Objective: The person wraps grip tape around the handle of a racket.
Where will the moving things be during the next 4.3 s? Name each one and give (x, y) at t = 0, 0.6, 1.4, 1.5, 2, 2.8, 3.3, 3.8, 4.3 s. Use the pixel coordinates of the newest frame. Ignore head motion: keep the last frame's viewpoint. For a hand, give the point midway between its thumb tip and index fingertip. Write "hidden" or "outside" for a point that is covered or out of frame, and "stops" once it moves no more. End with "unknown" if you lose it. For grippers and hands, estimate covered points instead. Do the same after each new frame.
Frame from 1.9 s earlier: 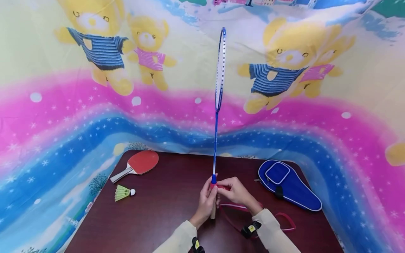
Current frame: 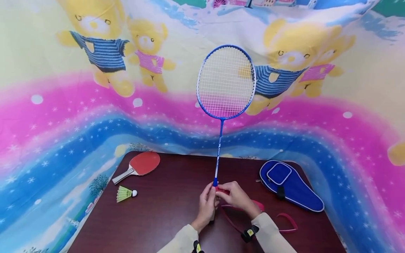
red grip tape: (232, 207) (237, 207) (238, 207) (237, 207) (227, 214) (227, 215) (226, 214) (236, 207) (236, 207)

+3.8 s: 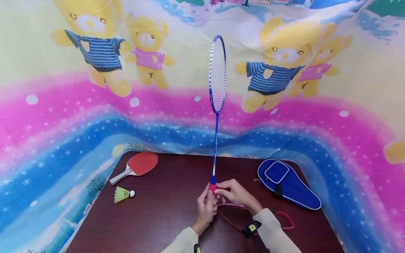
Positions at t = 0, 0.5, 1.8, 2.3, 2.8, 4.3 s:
red grip tape: (234, 206) (234, 206) (233, 206) (225, 208) (231, 205) (231, 222)

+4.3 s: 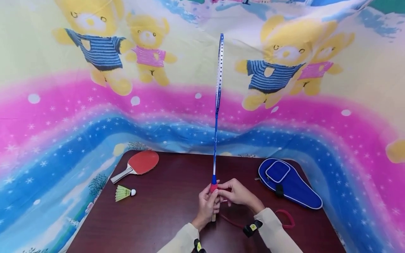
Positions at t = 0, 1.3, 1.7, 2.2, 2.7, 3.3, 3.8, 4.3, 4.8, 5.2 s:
blue and white badminton racket: (216, 122) (220, 122) (221, 124) (219, 124) (215, 124) (216, 125) (218, 123) (222, 122) (223, 120) (224, 119)

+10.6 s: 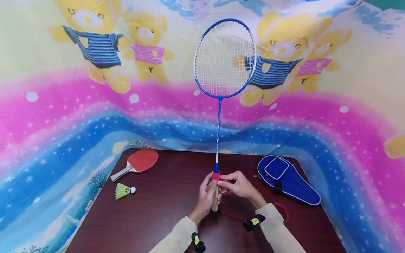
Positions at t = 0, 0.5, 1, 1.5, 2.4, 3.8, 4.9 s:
blue and white badminton racket: (220, 108) (214, 109) (214, 107) (219, 107) (223, 106) (206, 113) (213, 118)

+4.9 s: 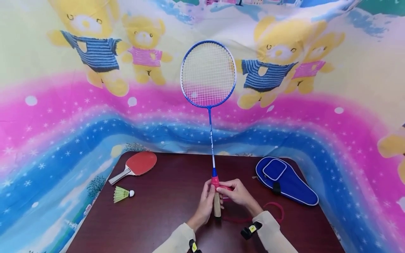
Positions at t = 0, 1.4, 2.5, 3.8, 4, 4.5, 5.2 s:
blue and white badminton racket: (210, 119) (219, 117) (221, 118) (215, 116) (214, 117) (215, 117) (218, 116)
red grip tape: (235, 220) (233, 221) (234, 222) (233, 226) stops

